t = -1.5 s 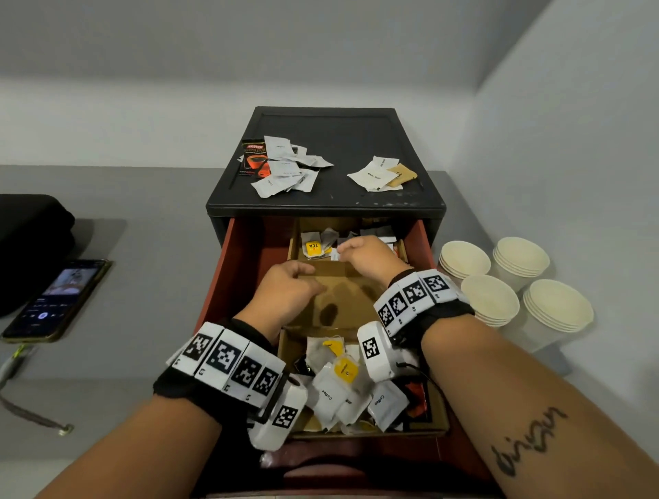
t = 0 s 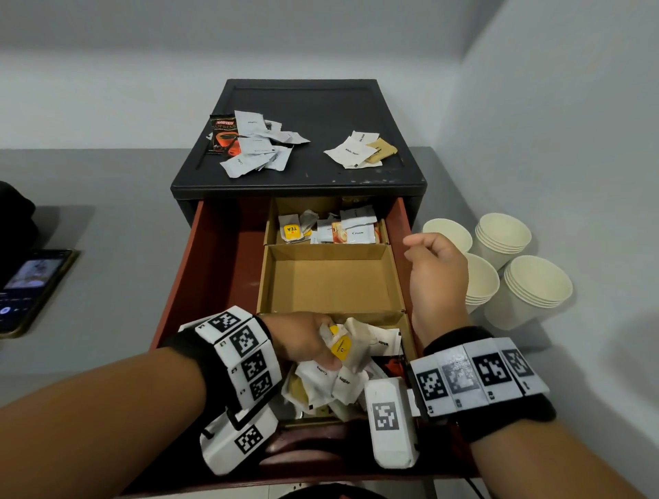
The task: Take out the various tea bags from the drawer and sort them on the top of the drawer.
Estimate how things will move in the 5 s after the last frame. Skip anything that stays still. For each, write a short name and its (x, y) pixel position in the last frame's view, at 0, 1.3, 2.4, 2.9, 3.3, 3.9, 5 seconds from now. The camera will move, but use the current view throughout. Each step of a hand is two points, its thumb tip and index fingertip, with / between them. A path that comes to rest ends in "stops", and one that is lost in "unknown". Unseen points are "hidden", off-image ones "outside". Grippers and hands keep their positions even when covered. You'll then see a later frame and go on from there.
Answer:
bunch of assorted sachets: (332, 372) (302, 284) (287, 275) (296, 282) (293, 280) (287, 275) (283, 269)
tea bag with yellow tag: hidden hidden (259, 242) (283, 228) (306, 219) (319, 223) hidden
left hand: (342, 370)/(339, 345) (314, 254)/(308, 239) (291, 260)/(266, 231) (301, 270)/(267, 234) (296, 272)/(283, 249) (290, 257)/(276, 241) (290, 259)/(291, 238)
right hand: (412, 246)/(402, 236) (311, 242)/(309, 251) (266, 230)/(269, 220) (299, 221)/(293, 224) (318, 213)/(316, 213) (280, 250)/(285, 238) (303, 219)/(291, 216)

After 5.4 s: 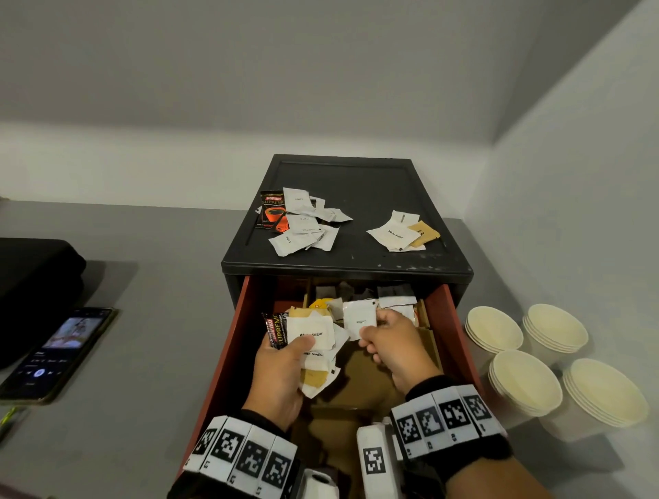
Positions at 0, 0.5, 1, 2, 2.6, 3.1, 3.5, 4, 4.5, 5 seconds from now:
bunch of assorted sachets: (309, 348) (304, 344) (301, 338) (300, 343) (316, 354) (315, 348) (313, 346) (309, 346) (302, 338) (302, 336)
white coffee sachet: (360, 318) (342, 269) (289, 231) stops
white sugar sachet: (310, 331) (302, 327) (298, 321) (297, 328) (323, 319) (351, 282) (387, 235) (377, 236) (377, 236) hidden
white sugar sachet: hidden hidden hidden hidden (326, 362) (325, 363) (324, 361) (320, 358) (363, 305) (373, 241)
white coffee sachet: hidden hidden hidden hidden hidden (329, 325) (321, 321) (306, 318) (300, 316) (299, 315)
left hand: (313, 337)/(308, 314) (306, 333)/(297, 310) (303, 327)/(295, 304) (300, 332)/(291, 312) (333, 338)/(321, 313) (329, 340)/(316, 316) (324, 335)/(313, 314) (311, 332)/(308, 307) (304, 327)/(297, 306) (303, 326)/(294, 305)
right hand: (365, 331)/(359, 317) (355, 280)/(340, 278) (332, 240)/(323, 243) (316, 303)/(311, 300) (337, 305)/(337, 311) (375, 270)/(369, 276) (407, 255)/(406, 234) (314, 352)/(316, 321) (379, 283)/(373, 285) (402, 266)/(395, 244)

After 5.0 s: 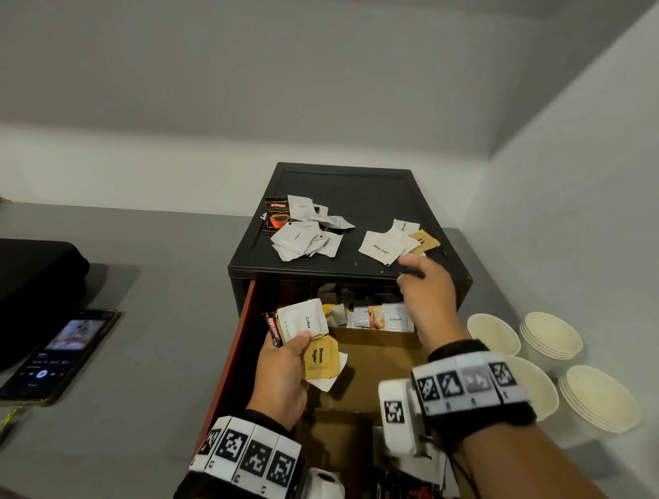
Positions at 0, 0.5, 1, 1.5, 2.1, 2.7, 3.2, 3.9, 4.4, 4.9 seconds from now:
bunch of assorted sachets: (306, 341) (290, 324) (282, 319) (287, 319) (307, 322) (321, 333) (319, 333) (306, 332) stops
brown and white sugar sachet pair: (324, 361) (323, 346) (337, 330) (343, 322) (399, 236) (397, 235) (397, 235) (397, 235) hidden hidden
white coffee sachet: (303, 319) (293, 312) (288, 312) (292, 313) (310, 315) (355, 302) (370, 309) (380, 327) hidden hidden
brown sugar sachet: hidden hidden hidden hidden hidden (330, 331) (330, 331) (376, 307) (399, 234) (402, 238)
tea bag with yellow tag: hidden hidden hidden hidden hidden hidden hidden (329, 332) (319, 321) (327, 320)
left hand: (307, 330)/(298, 309) (298, 323)/(294, 307) (296, 322)/(290, 305) (298, 324)/(292, 309) (309, 324)/(305, 308) (324, 329)/(327, 317) (321, 329)/(317, 322) (313, 330)/(308, 322) (300, 320)/(304, 317) (305, 314)/(309, 313)
right hand: (404, 273)/(397, 251) (327, 347)/(326, 333) (356, 318)/(346, 326) (367, 299)/(350, 308) (418, 240)/(417, 244) (364, 300)/(361, 306) (379, 307)/(364, 313) (384, 307)/(377, 312) (412, 217)/(395, 240) (325, 321)/(342, 327)

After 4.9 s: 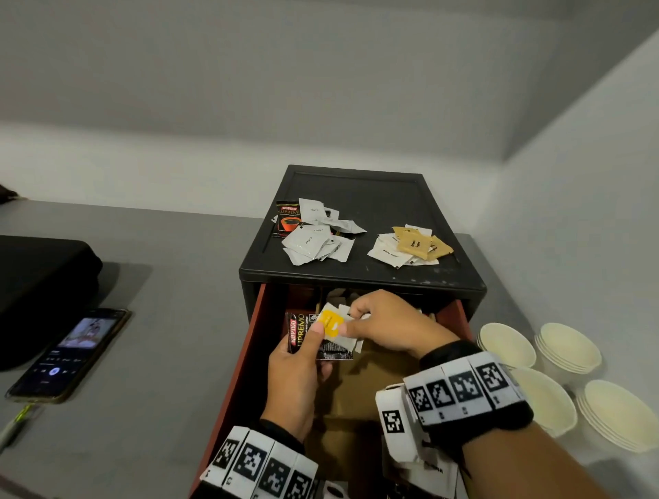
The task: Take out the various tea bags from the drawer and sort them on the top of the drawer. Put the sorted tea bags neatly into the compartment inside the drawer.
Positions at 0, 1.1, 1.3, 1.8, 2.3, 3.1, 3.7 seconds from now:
bunch of assorted sachets: (317, 336) (305, 328) (304, 328) (325, 327) (317, 222) hidden hidden
white coffee sachet: hidden (372, 318) (373, 322) (332, 332) (312, 219) hidden hidden
left hand: (316, 320)/(320, 319) (303, 331)/(307, 321) (302, 332)/(307, 321) (329, 326)/(330, 311) (303, 218)/(304, 229) (338, 250)/(309, 216) (371, 252)/(357, 217)
right hand: (336, 328)/(353, 334) (383, 329)/(384, 313) (384, 332)/(383, 323) (346, 334)/(356, 327) (469, 327)/(469, 305) (460, 347)/(460, 318) (456, 339)/(454, 317)

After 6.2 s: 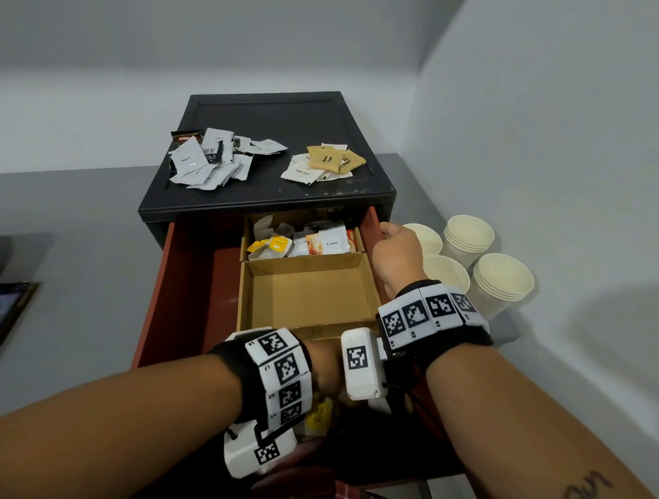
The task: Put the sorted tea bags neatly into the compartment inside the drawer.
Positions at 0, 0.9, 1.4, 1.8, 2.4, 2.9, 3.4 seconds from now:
bunch of white, brown and black sachets: hidden (229, 249) (238, 259) (237, 260) (240, 265) (225, 254) (239, 261)
tea bag with string and yellow tag: hidden (251, 304) (263, 314) (261, 314) (264, 315) (258, 322) (256, 326)
tea bag with yellow tag: hidden hidden hidden hidden hidden (292, 295) (280, 285)
left hand: (353, 385)/(347, 369) (246, 261)/(242, 250) (248, 270)/(255, 257) (248, 269)/(251, 250) (249, 273)/(252, 249) (236, 262)/(238, 247) (248, 272)/(255, 258)
right hand: (378, 243)/(379, 221) (304, 385)/(320, 383) (286, 386)/(290, 388) (271, 408)/(261, 404) (288, 412)/(284, 406) (286, 292)/(283, 281) (276, 275)/(270, 258)

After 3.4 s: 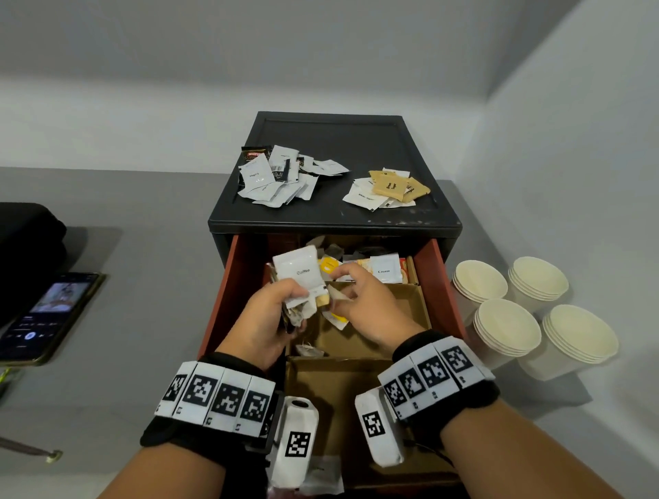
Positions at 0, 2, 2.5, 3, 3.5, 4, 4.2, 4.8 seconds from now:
bunch of white, brown and black sachets: (298, 281) (260, 266) (297, 290) (306, 292) (314, 303) (309, 296) (314, 292) (293, 283)
tea bag with yellow tag: (336, 310) (317, 273) hidden hidden hidden hidden hidden hidden
white coffee sachets: (323, 475) (332, 435) (340, 286) (355, 264) (336, 274) (366, 268) (363, 275) (353, 247)
left hand: (306, 292)/(313, 279) (270, 273)/(261, 256) (303, 298)/(300, 272) (320, 300)/(317, 273) (334, 305)/(327, 279) (318, 299)/(310, 274) (319, 290)/(321, 273) (294, 248)/(306, 260)
right hand: (329, 298)/(325, 279) (327, 422)/(332, 424) (348, 295)/(334, 278) (350, 265)/(345, 253) (336, 268)/(326, 276) (376, 260)/(370, 239) (362, 266)/(344, 268) (359, 247)/(370, 213)

